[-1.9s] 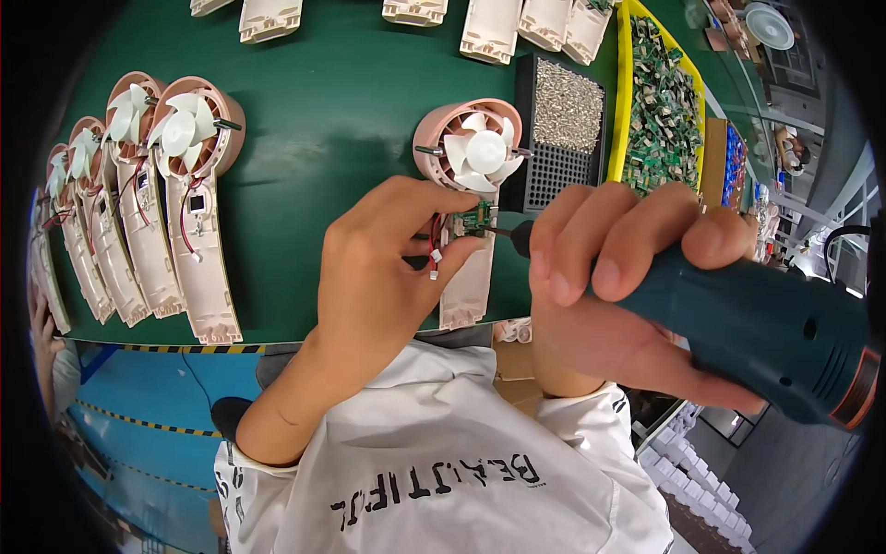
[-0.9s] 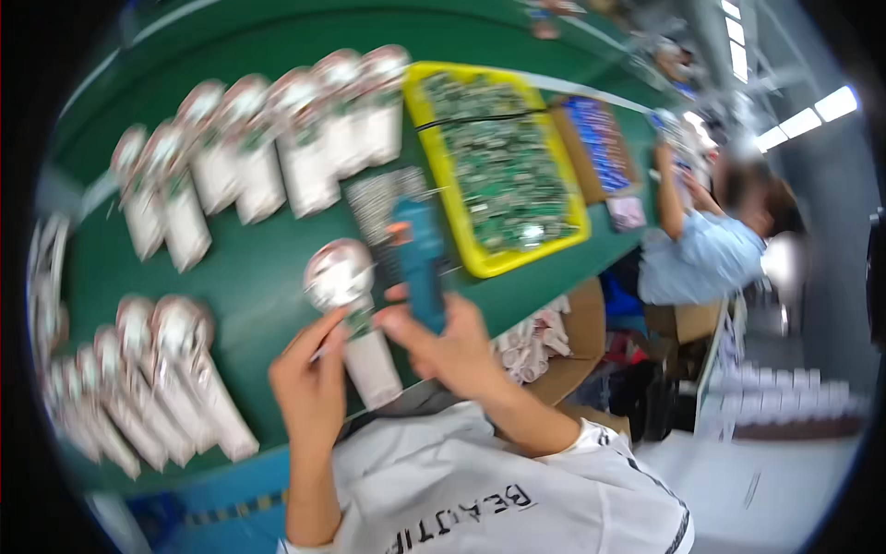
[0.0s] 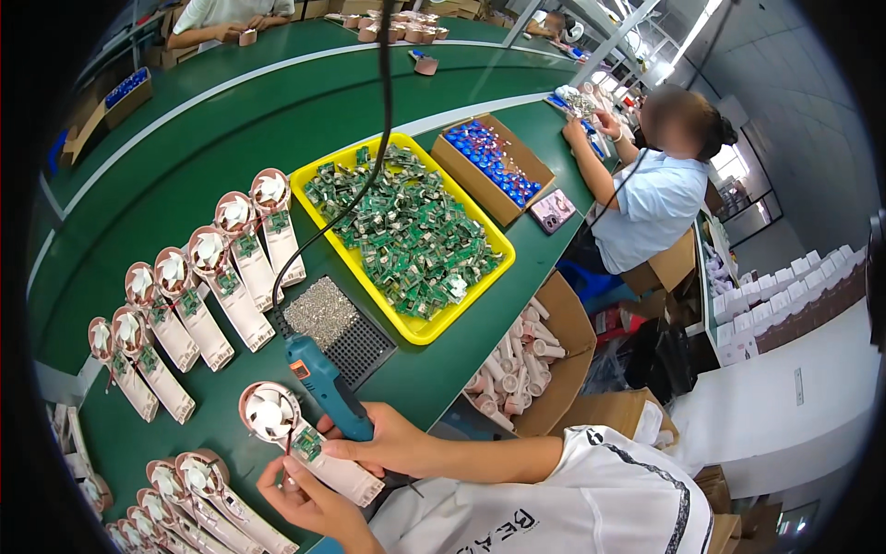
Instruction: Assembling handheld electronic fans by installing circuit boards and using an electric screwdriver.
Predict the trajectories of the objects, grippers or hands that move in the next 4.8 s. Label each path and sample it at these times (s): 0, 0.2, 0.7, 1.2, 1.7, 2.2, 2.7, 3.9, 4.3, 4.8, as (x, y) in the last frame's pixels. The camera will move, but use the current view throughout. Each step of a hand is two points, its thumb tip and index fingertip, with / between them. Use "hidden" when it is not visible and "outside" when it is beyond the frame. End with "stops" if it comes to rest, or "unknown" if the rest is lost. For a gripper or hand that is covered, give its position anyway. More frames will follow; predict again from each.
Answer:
teal electric screwdriver: (332, 395) (316, 387) (305, 392) (292, 405) (346, 395) (328, 397) (412, 299) (382, 220) (405, 200) (444, 393)
pink handheld fan housing: (307, 443) (291, 440) (274, 440) (227, 455) (117, 381) (112, 405) stops
pink handheld fan housing: (230, 501) (230, 501) (230, 501) (230, 501) (230, 501) (230, 501) (238, 487) (300, 434) stops
small green circuit board: hidden hidden hidden hidden hidden hidden hidden hidden (410, 250) (418, 448)
left hand: (287, 461)/(284, 455) (270, 465)/(270, 462) (260, 470)/(262, 470) (205, 479)/(205, 479) (103, 391)/(102, 393) (223, 532)/(196, 491) (241, 497)/(236, 484) (404, 314)/(392, 292) (407, 264)/(398, 245) (405, 462)/(371, 436)
right hand: (327, 448)/(320, 428) (310, 448)/(307, 425) (298, 454)/(300, 436) (299, 455)/(293, 439) (336, 435)/(328, 427) (322, 428)/(313, 422) (398, 363)/(392, 337) (401, 256)/(407, 237) (417, 253)/(419, 233) (429, 463)/(408, 427)

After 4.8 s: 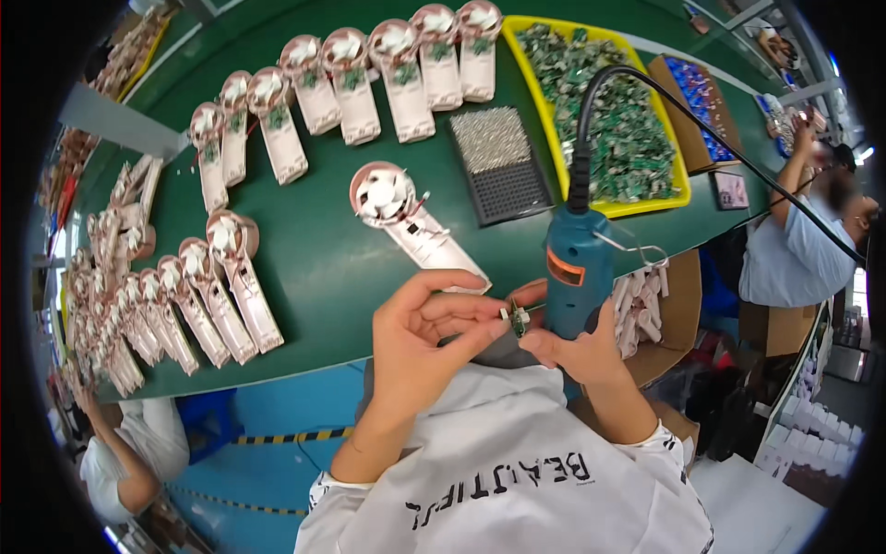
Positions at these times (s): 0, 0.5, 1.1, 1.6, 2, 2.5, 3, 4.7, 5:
teal electric screwdriver: (574, 277) (549, 346) (545, 356) (546, 356) (530, 336) (546, 321) (529, 324) (457, 272) (435, 277)
pink handheld fan housing: (415, 227) (415, 227) (415, 227) (415, 227) (415, 227) (415, 227) (415, 227) (420, 292) (419, 294)
small green circuit board: (516, 317) (482, 375) (480, 386) (482, 381) (478, 378) (479, 349) (474, 362) (445, 300) (441, 299)
left hand: (495, 324)/(479, 278) (461, 377)/(428, 352) (458, 387)/(422, 356) (462, 386)/(417, 359) (460, 385)/(432, 339) (462, 364)/(433, 305) (460, 362)/(436, 322) (409, 295)/(404, 282) (407, 293)/(393, 284)
right hand: (515, 340)/(517, 293) (486, 399)/(484, 354) (483, 414)/(478, 368) (485, 409)/(479, 362) (481, 399)/(477, 345) (482, 377)/(485, 334) (481, 385)/(477, 334) (463, 313)/(463, 269) (448, 318)/(451, 277)

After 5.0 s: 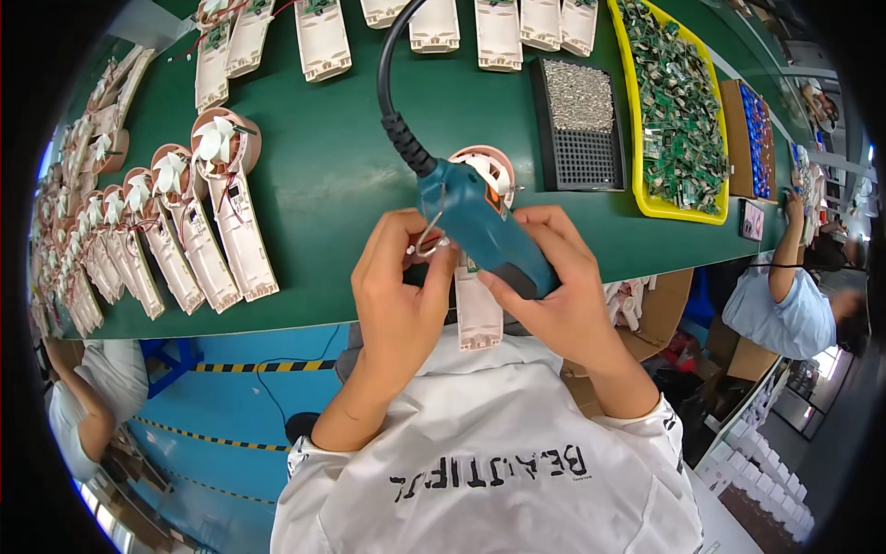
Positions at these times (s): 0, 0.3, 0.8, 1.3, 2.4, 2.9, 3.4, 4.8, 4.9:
teal electric screwdriver: (485, 230) (478, 230) (530, 194) (503, 210) (445, 196) (443, 169) (576, 167) (609, 165) (608, 159)
pink handheld fan housing: (479, 252) (478, 251) (477, 247) (473, 255) (435, 254) (433, 225) (422, 204) (407, 185) (404, 180)
small green circuit board: (487, 257) (484, 255) (477, 252) (472, 260) (426, 241) (421, 215) (422, 206) (412, 196) (406, 193)
left hand: (445, 242)/(431, 228) (447, 240)/(437, 225) (456, 245)/(445, 234) (449, 258)/(439, 251) (431, 254)/(420, 224) (425, 226)/(419, 199) (405, 222)/(410, 190) (395, 212)/(403, 179) (392, 211)/(399, 179)
right hand: (491, 281)/(505, 234) (490, 276)/(504, 231) (497, 247)/(515, 233) (482, 261)/(501, 253) (453, 240)/(467, 230) (449, 213)/(463, 203) (613, 185)/(534, 187) (630, 199)/(566, 188) (630, 196)/(565, 185)

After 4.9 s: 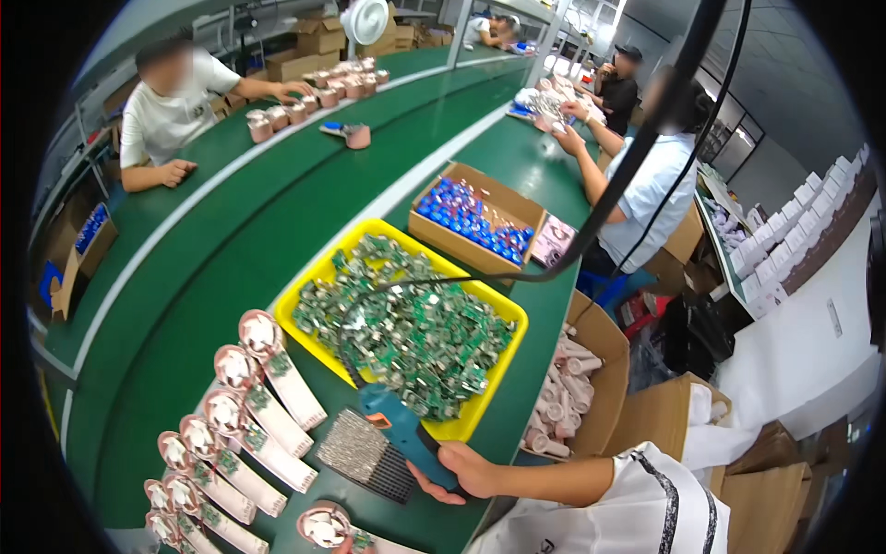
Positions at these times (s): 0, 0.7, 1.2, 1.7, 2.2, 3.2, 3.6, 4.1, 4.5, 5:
teal electric screwdriver: (410, 436) (424, 418) (426, 441) (434, 411) (484, 374) (500, 418) (528, 420) (488, 464) (459, 518) (442, 550)
pink handheld fan housing: (353, 539) (356, 541) (354, 548) (367, 545) (376, 519) (373, 523) (378, 512) (384, 503) stops
small green circuit board: (361, 544) (362, 542) (355, 548) (367, 545) (376, 518) (377, 524) (382, 512) (387, 500) stops
left hand: outside/(350, 543) (366, 550)/(346, 536) outside/(333, 547) (379, 551)/(355, 537) (387, 529)/(366, 516) (390, 535)/(365, 524) (390, 531)/(366, 518) stops
right hand: (442, 447)/(412, 474) (449, 414)/(422, 449) (461, 493)/(416, 508) (474, 406)/(435, 459) (552, 382)/(432, 397) (561, 424)/(450, 437) (566, 444)/(457, 446) (550, 469)/(424, 499) (523, 522)/(414, 527) outside/(410, 542)

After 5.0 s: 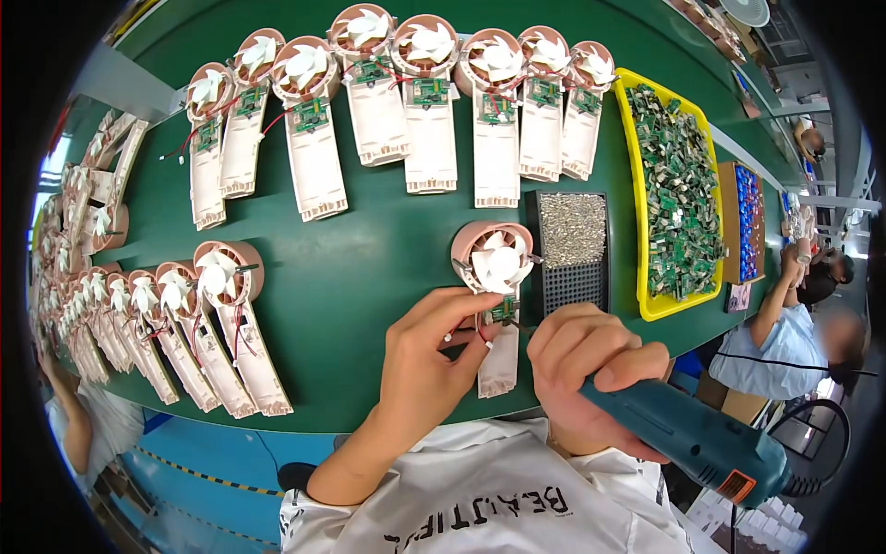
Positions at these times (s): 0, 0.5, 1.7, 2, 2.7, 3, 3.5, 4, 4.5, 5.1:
teal electric screwdriver: (664, 421) (698, 393) (563, 321) (549, 317) (586, 338) (650, 344) (672, 294) (640, 304) (619, 295) (626, 297)
pink handheld fan housing: (497, 307) (490, 305) (475, 326) (458, 328) (174, 145) stops
small green circuit board: (503, 310) (492, 305) (476, 327) (460, 328) (176, 141) stops
black tray of screws: (573, 249) (573, 249) (573, 249) (573, 249) (573, 249) (573, 249) (585, 242) (501, 281) (429, 319) (440, 308)
left hand: (487, 331)/(495, 296) (484, 324)/(491, 290) (457, 343)/(460, 316) (433, 348)/(436, 319) (161, 138)/(173, 126) (147, 171)/(134, 130) (611, 302)/(607, 191) (496, 347)/(526, 241) (410, 389)/(401, 287) (428, 322)/(400, 267)
right hand: (586, 421)/(605, 382) (700, 432)/(642, 346) (495, 354)/(504, 342) (488, 351)/(496, 341) (523, 357)/(520, 351) (600, 360)/(595, 340) (641, 315)/(634, 302) (608, 328)/(622, 306) (572, 331)/(612, 297) (446, 320)/(475, 242)

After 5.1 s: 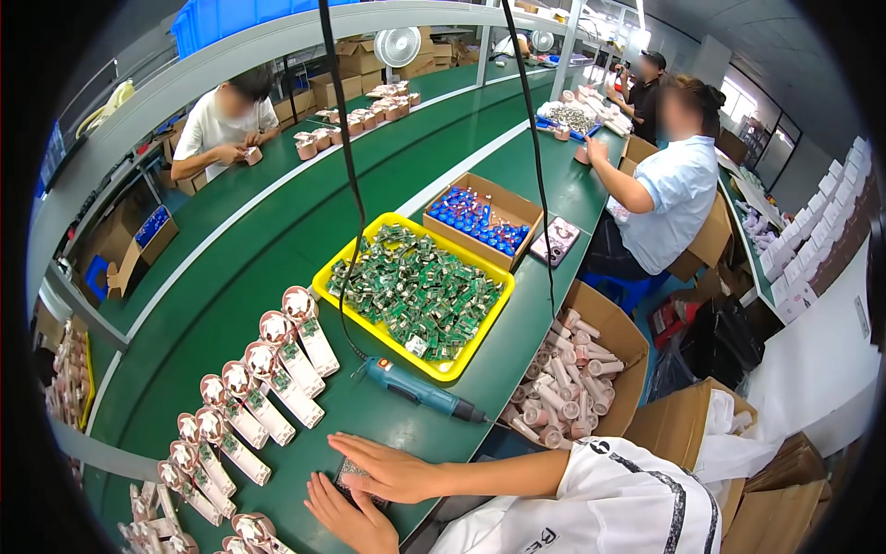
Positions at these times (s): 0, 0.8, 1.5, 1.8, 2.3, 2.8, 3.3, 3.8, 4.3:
black tray of screws: (361, 481) (352, 491) (370, 466) (378, 456) (372, 465) (367, 472) (388, 462) (389, 464) (369, 466)
left hand: (353, 491)/(321, 477) (352, 503)/(324, 485) (367, 470)/(322, 451) (369, 462)/(332, 443) (360, 473)/(338, 456) (364, 480)/(336, 461) (378, 472)/(346, 448) (382, 471)/(351, 450) (369, 476)/(344, 453)
right hand: (349, 484)/(334, 439) (347, 496)/(335, 451) (341, 460)/(328, 419) (323, 362)/(311, 344) (362, 460)/(347, 421) (362, 485)/(362, 439) (340, 370)/(328, 338) (328, 330)/(311, 310) (368, 477)/(362, 439)

